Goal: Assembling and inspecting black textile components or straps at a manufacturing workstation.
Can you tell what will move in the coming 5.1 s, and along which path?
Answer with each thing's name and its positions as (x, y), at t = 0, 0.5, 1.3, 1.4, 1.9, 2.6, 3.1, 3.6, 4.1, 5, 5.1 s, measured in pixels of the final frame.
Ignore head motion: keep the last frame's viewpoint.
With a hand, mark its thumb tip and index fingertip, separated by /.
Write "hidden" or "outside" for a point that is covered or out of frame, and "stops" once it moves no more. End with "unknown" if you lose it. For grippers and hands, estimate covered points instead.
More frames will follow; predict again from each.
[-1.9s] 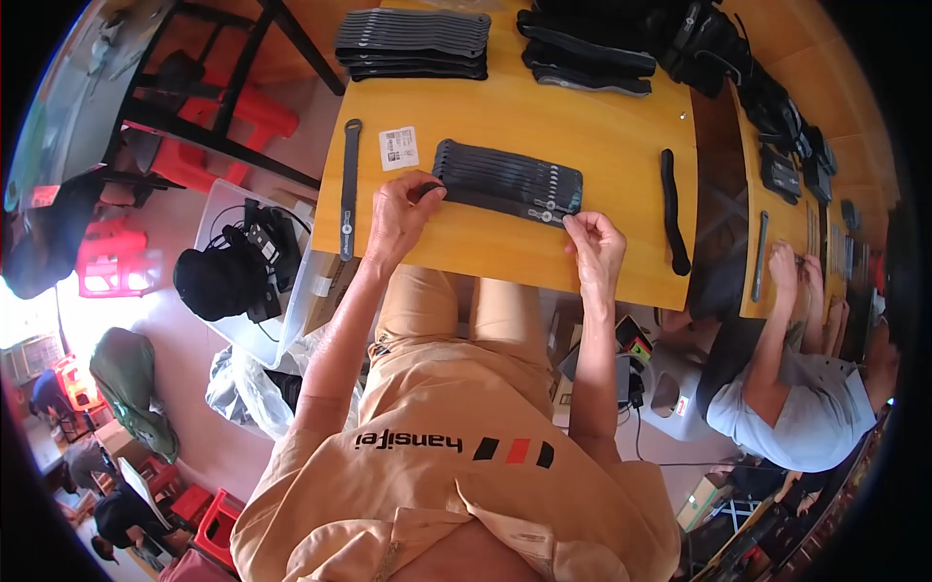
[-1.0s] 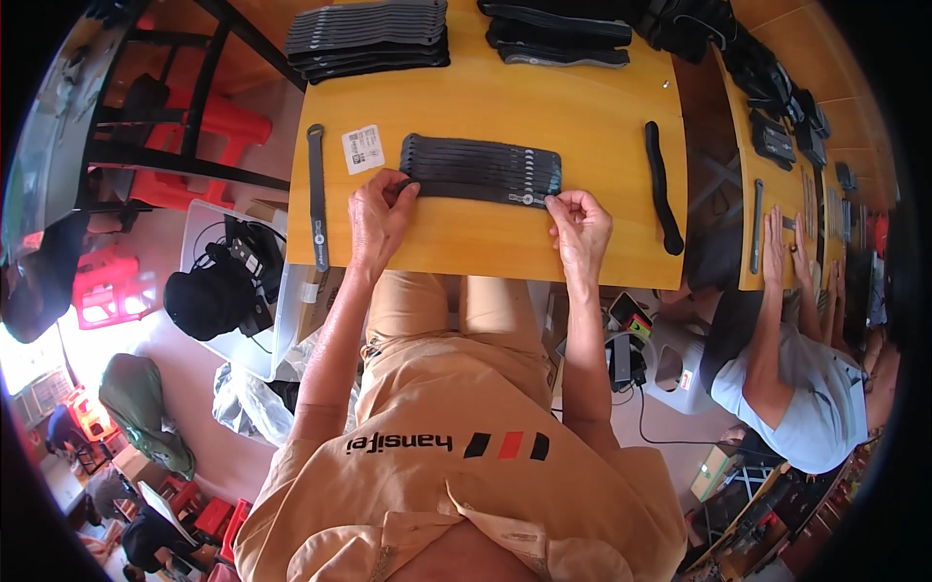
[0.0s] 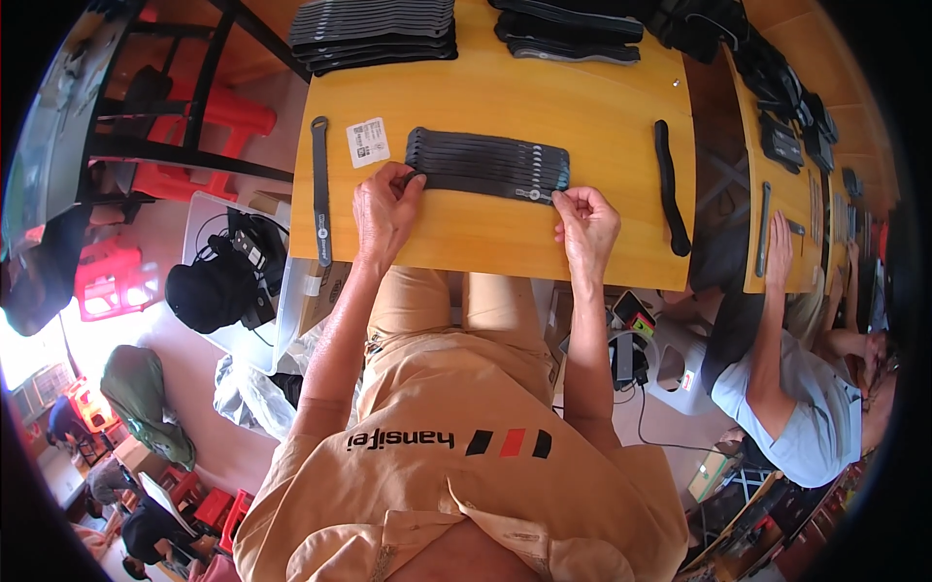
grey strap with white logo: (320, 191) (320, 191) (320, 191) (320, 191) (320, 191) (320, 191) (320, 191) (299, 189) (342, 234) (481, 216) (484, 210)
left hand: (420, 178)/(409, 177) (420, 178)/(409, 178) (419, 175)/(408, 175) (420, 176)/(409, 176) (419, 175)/(404, 174) (476, 226)/(455, 162) (438, 209)/(395, 153) (299, 168)/(306, 166) (353, 223)/(353, 207) (413, 200)/(412, 198) (417, 195)/(414, 194)
right hand: (557, 191)/(560, 197) (556, 191)/(560, 198) (557, 189)/(559, 197) (557, 189)/(559, 197) (555, 186)/(564, 194) (487, 216)/(512, 171) (491, 216)/(513, 168) (509, 214)/(518, 190) (393, 266)/(389, 260) (552, 225)/(556, 223) (556, 221)/(560, 219)

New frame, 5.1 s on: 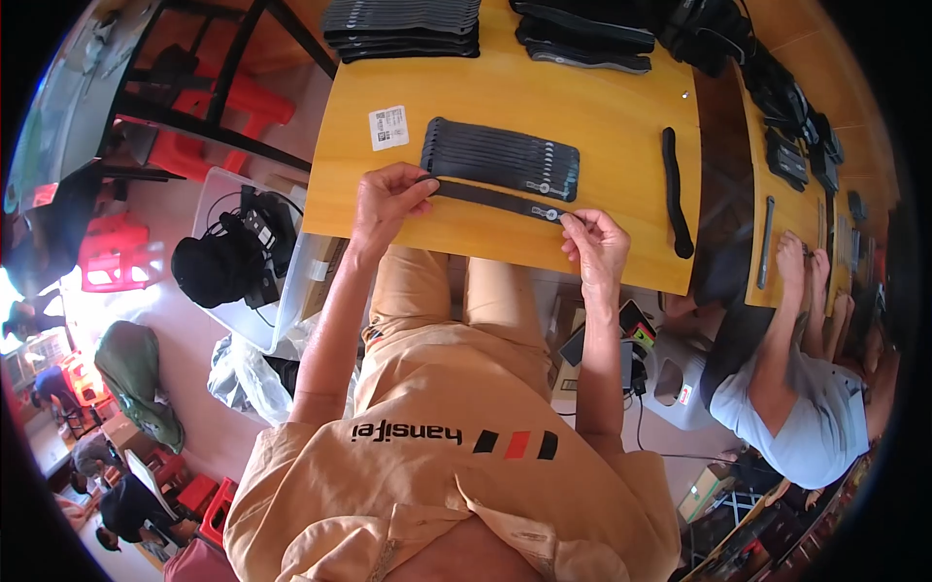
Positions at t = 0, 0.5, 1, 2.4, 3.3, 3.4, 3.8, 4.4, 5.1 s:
grey strap with white logo: (497, 199) (496, 190) (498, 187) (498, 184) stops
left hand: (433, 181)/(429, 181) (433, 174)/(424, 177) (433, 174)/(424, 178) (432, 172)/(423, 175) (434, 168)/(423, 173) stops
right hand: (565, 216)/(568, 216) (565, 205)/(572, 206) (568, 201)/(574, 202) (566, 199)/(572, 202) stops

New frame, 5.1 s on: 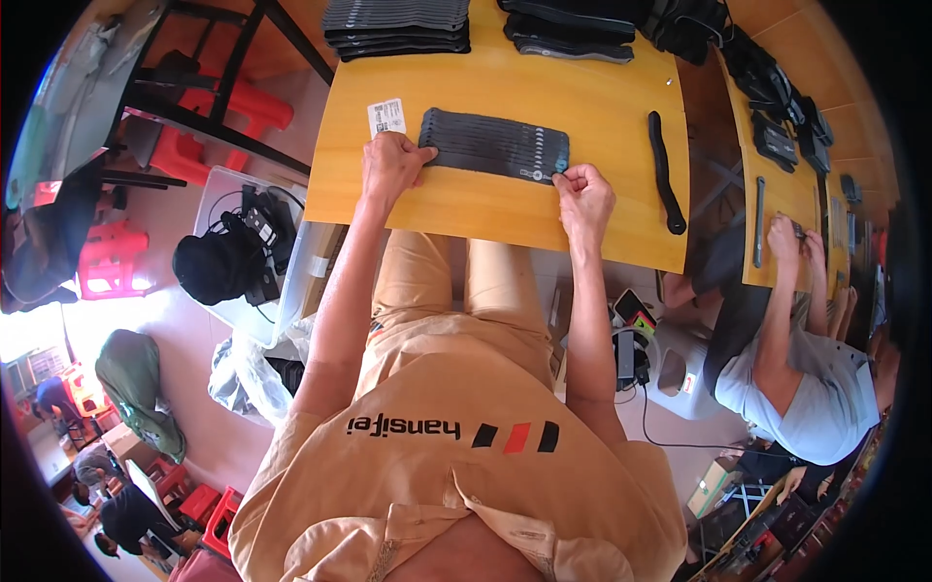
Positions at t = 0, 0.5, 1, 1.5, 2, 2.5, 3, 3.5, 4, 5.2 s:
sheet of overlapping dark straps: (494, 143) (494, 143) (494, 143) (494, 143) (501, 145) (501, 147) (533, 149) (445, 157) (446, 200) (475, 209)
left hand: (431, 152)/(417, 164) (425, 138)/(407, 119) (486, 164)/(457, 109) (426, 116)/(401, 118) (441, 106)/(422, 130) (444, 107)/(427, 123) (516, 108)/(493, 121) (332, 138)/(322, 178) (348, 178)/(360, 196) (375, 170)/(407, 188)
right hand: (558, 176)/(565, 180) (580, 174)/(584, 166) (513, 162)/(545, 127) (604, 167)/(596, 156) (599, 166)/(589, 159) (600, 166)/(588, 162) (604, 170)/(591, 165) (612, 170)/(593, 164) (558, 145)/(548, 187) (587, 173)/(553, 192)

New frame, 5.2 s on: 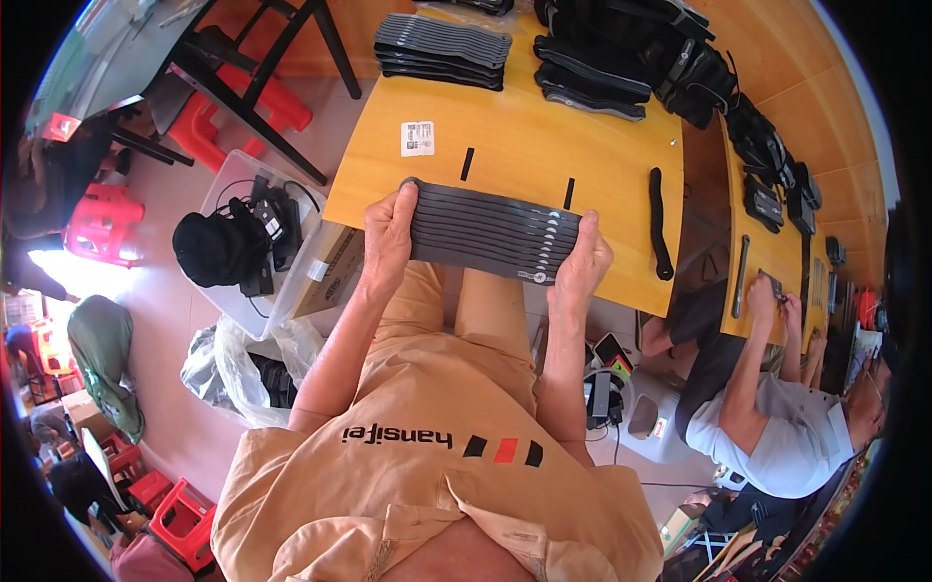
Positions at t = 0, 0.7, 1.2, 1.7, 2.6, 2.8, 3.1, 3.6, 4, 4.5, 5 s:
sheet of overlapping dark straps: (492, 233) (486, 234) (494, 219) (437, 201) (448, 55) (451, 31) stops
left hand: (405, 183)/(430, 205) (391, 184)/(418, 209) (475, 257)/(486, 187) (433, 198)/(443, 179) (392, 40)/(388, 39) (394, 19)/(387, 19) (395, 23)/(384, 22) (390, 20)/(374, 13) (446, 38)/(442, 10) (450, 49)/(444, 22) (409, 47)/(411, 25)
right hand: (594, 214)/(561, 228) (595, 215)/(565, 224) (601, 207)/(565, 238) (504, 240)/(511, 215) (516, 58)/(518, 66) (508, 35)/(515, 40) (505, 37)/(516, 35) (503, 36)/(519, 28) (466, 45)/(475, 19) (468, 53)/(480, 25) (649, 229)/(669, 228)

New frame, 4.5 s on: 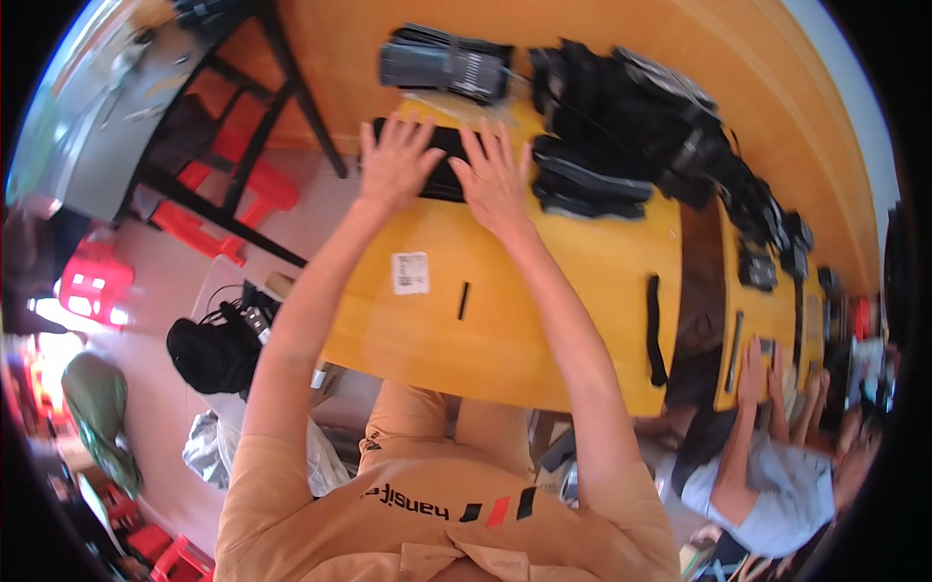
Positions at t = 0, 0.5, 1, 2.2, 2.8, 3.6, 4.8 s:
narrow wavy bundle of black straps: (654, 330) (652, 319) (516, 407) (429, 510) (430, 377) (437, 375) (427, 377)
left hand: (433, 153)/(424, 119) (388, 179)/(389, 149) (492, 404)/(505, 381) (445, 509)/(443, 498) (470, 399)/(489, 396) (480, 391)/(490, 383) (483, 402)/(461, 413)
right hand: (453, 164)/(465, 127) (642, 323)/(661, 319) (516, 419)/(500, 400) (457, 498)/(450, 486) (477, 425)/(476, 408) (502, 422)/(501, 418) (497, 415)/(499, 414)

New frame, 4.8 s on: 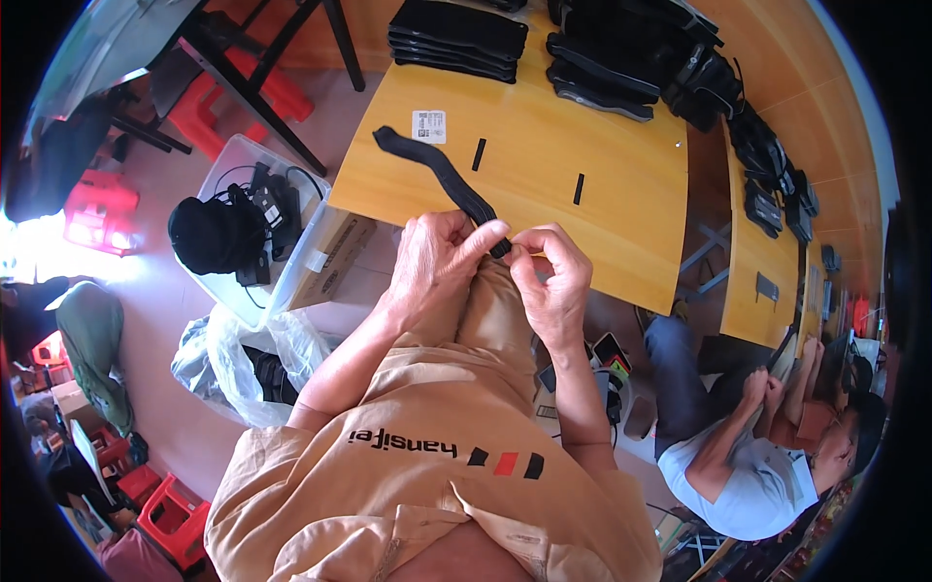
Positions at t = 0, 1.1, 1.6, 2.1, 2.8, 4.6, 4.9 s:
narrow wavy bundle of black straps: (449, 178) (469, 185) (478, 176) (486, 180) (494, 183) (481, 187) (485, 185)
left hand: (501, 226)/(475, 251) (466, 217)/(462, 253) (481, 225)/(478, 254) (488, 229)/(489, 256) (489, 245)/(489, 258) (494, 239)/(476, 258) (493, 237)/(481, 260)
right hand: (514, 248)/(517, 245) (489, 229)/(487, 230) (501, 244)/(508, 232) (510, 240)/(512, 239) (508, 250)/(511, 243) (506, 238)/(507, 241) (509, 240)/(510, 238)

